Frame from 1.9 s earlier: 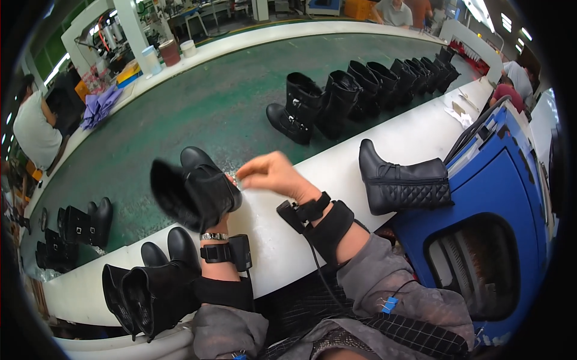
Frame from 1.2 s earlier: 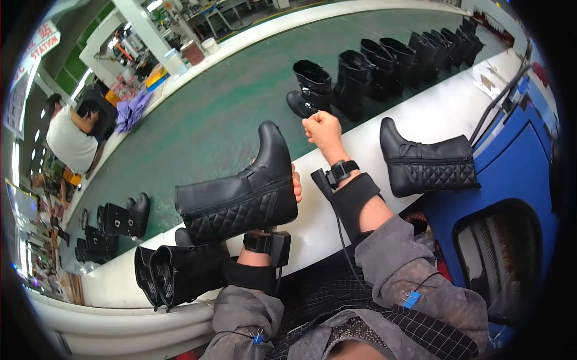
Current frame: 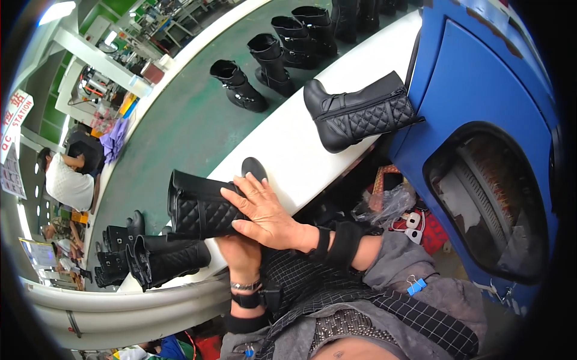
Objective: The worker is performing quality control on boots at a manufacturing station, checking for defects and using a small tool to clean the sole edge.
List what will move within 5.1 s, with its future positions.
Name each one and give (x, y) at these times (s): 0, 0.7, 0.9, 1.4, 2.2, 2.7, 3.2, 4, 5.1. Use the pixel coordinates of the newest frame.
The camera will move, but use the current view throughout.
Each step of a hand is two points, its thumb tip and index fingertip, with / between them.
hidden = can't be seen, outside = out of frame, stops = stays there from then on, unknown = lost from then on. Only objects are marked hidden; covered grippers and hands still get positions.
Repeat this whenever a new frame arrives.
black quilted buckle boot: (212, 205) (209, 218) (209, 224) (221, 234) (223, 228) (221, 227) (222, 227) (213, 226) (189, 229)
black quilted buckle boot: (357, 114) (357, 114) (357, 114) (320, 154) (295, 179) (295, 177) (294, 177) (322, 134) (357, 93)
black quilted buckle boot: (237, 85) (237, 85) (237, 85) (237, 85) (237, 85) (237, 85) (237, 85) (237, 85) (221, 99)
left hand: (214, 219)/(225, 194) (244, 224)/(223, 212) (239, 223)/(228, 210) (241, 234)/(250, 221) (253, 243)/(254, 230) (253, 242)/(254, 226) (253, 243)/(254, 227) (244, 233)/(238, 220) (230, 233)/(213, 233)
right hand: (236, 224)/(226, 189) (320, 183)/(324, 168) (353, 138)/(359, 131) (321, 169)/(317, 160) (304, 206)/(303, 188) (305, 204)/(303, 190) (304, 203)/(301, 191) (325, 157)/(328, 141) (228, 100)/(234, 98)

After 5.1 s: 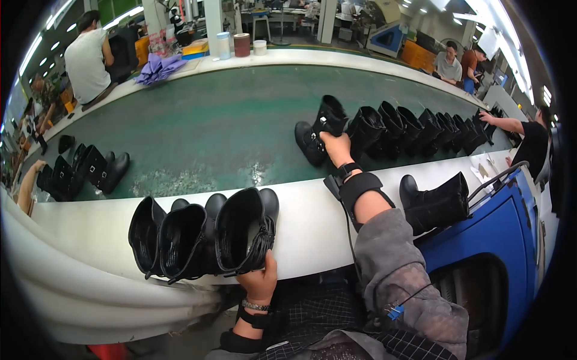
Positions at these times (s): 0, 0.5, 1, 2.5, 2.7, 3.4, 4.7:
black quilted buckle boot: (433, 203) (433, 203) (433, 203) (408, 239) (400, 240) (397, 243) (441, 201)
black quilted buckle boot: (321, 130) (351, 187) (332, 256) (323, 248) (327, 249) (326, 248) (288, 232)
left hand: (268, 254)/(248, 243) (262, 253)/(230, 244) (331, 275)/(314, 251) (317, 258)/(319, 247) (321, 261)/(322, 249) (323, 262)/(324, 249) (301, 249)/(292, 239)
right hand: (321, 134)/(323, 135) (366, 181)/(353, 180) (330, 290)/(347, 250) (395, 247)/(399, 233) (389, 249)/(390, 236) (382, 255)/(385, 243) (411, 221)/(445, 211)

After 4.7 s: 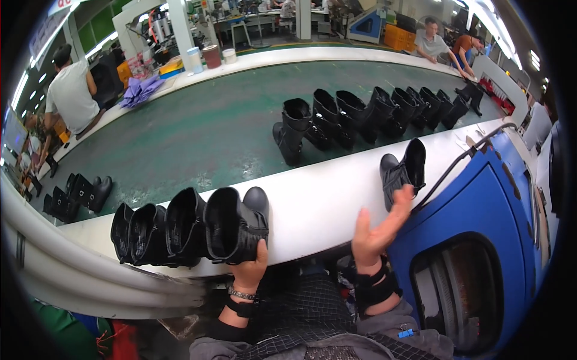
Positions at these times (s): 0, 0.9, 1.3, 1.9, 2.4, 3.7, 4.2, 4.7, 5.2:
black quilted buckle boot: (236, 223) (234, 225) (235, 223) (265, 252) (270, 248) (269, 247) (270, 248) (238, 224) (229, 220)
black quilted buckle boot: (292, 130) (303, 145) (341, 222) (349, 238) (349, 242) (350, 240) (349, 238) (356, 236) (357, 242)
left hand: (261, 240)/(251, 231) (270, 245)/(255, 232) (262, 241)/(249, 232) (276, 259)/(275, 248) (277, 256)/(281, 247) (287, 255)/(279, 243) (285, 253)/(279, 240) (263, 236)/(250, 224) (257, 280)/(243, 266)
right hand: (369, 205)/(407, 190) (316, 145)/(309, 139) (356, 226)/(345, 220) (358, 246)/(346, 238) (357, 253)/(345, 245) (355, 250)/(349, 240) (358, 247)/(346, 240) (378, 245)/(362, 236) (367, 231)/(358, 225)

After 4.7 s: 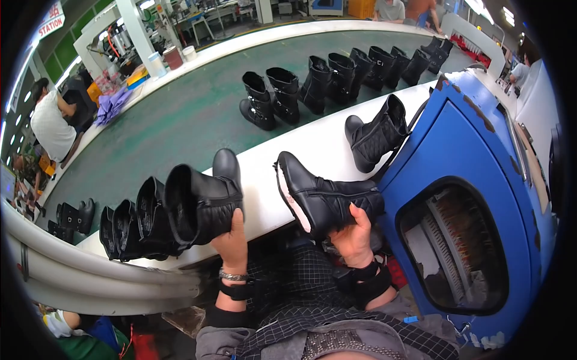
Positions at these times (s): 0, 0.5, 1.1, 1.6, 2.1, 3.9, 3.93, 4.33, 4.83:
black quilted buckle boot: (326, 198) (319, 201) (265, 172) (277, 176) (274, 181) (275, 182) stops
metal pincer pliers: hidden (503, 135) (503, 135) (517, 130) (489, 137) (298, 199) (296, 200) (298, 202) (305, 208)
left hand: (237, 212)/(223, 203) (239, 256)/(224, 245) (277, 232)/(251, 196) (282, 224)/(263, 202) (279, 225)/(259, 209) (279, 229)/(263, 211) (279, 230)/(264, 212) (282, 231)/(262, 215) (276, 234)/(256, 223)
right hand: (354, 204)/(335, 197) (334, 189)/(323, 185) (374, 199)/(376, 161) (517, 150)/(520, 151) (524, 204)/(510, 215) (311, 235)/(303, 203) (310, 235)/(300, 205) (314, 241)/(303, 213) (315, 240)/(310, 211)

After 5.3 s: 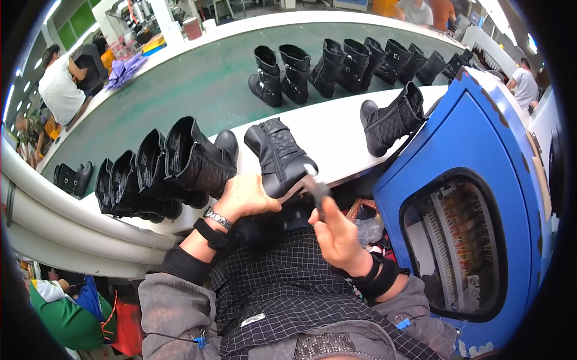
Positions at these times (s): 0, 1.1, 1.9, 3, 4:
black quilted buckle boot: (280, 157) (279, 155) (280, 156) (276, 150) (327, 152)
metal pincer pliers: (316, 190) (298, 188) (302, 185) (301, 181) (523, 140)
left hand: (276, 209)/(257, 189) (277, 204)/(261, 195) (277, 205)/(261, 195) (286, 192)/(262, 193) (288, 205)/(288, 169)
right hand: (316, 224)/(320, 196) (305, 219)/(303, 191) (309, 217)/(310, 189) (308, 212)/(307, 185) (531, 179)/(541, 144)

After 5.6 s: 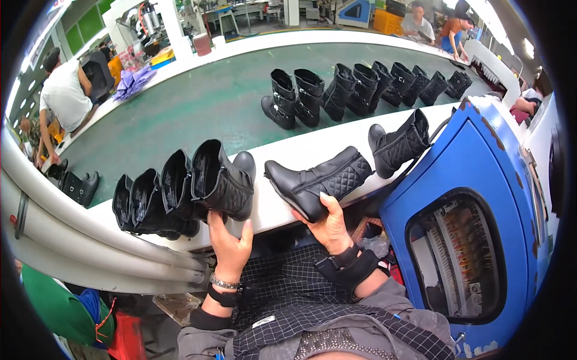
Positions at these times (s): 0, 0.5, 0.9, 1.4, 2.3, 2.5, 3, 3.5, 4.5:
black quilted buckle boot: (223, 180) (225, 182) (266, 198) (265, 206) (265, 207) (265, 207) (266, 206) (224, 189) (219, 189)
black quilted buckle boot: (318, 183) (328, 183) (355, 191) (355, 192) (351, 190) (351, 189) (350, 189) (374, 140) (373, 137)
left hand: (244, 221)/(222, 203) (251, 193)/(242, 183) (269, 206)/(273, 199) (270, 217)/(276, 208) (272, 222)/(274, 209) (271, 222)/(274, 209) (271, 218)/(275, 208) (228, 197)/(224, 190) (238, 202)/(231, 193)
right hand: (324, 194)/(307, 190) (327, 196)/(316, 191) (342, 204)/(330, 196) (338, 207)/(324, 199) (333, 211)/(320, 198) (333, 210)/(319, 199) (332, 211)/(321, 199) (362, 165)/(369, 153) (283, 100)/(294, 91)

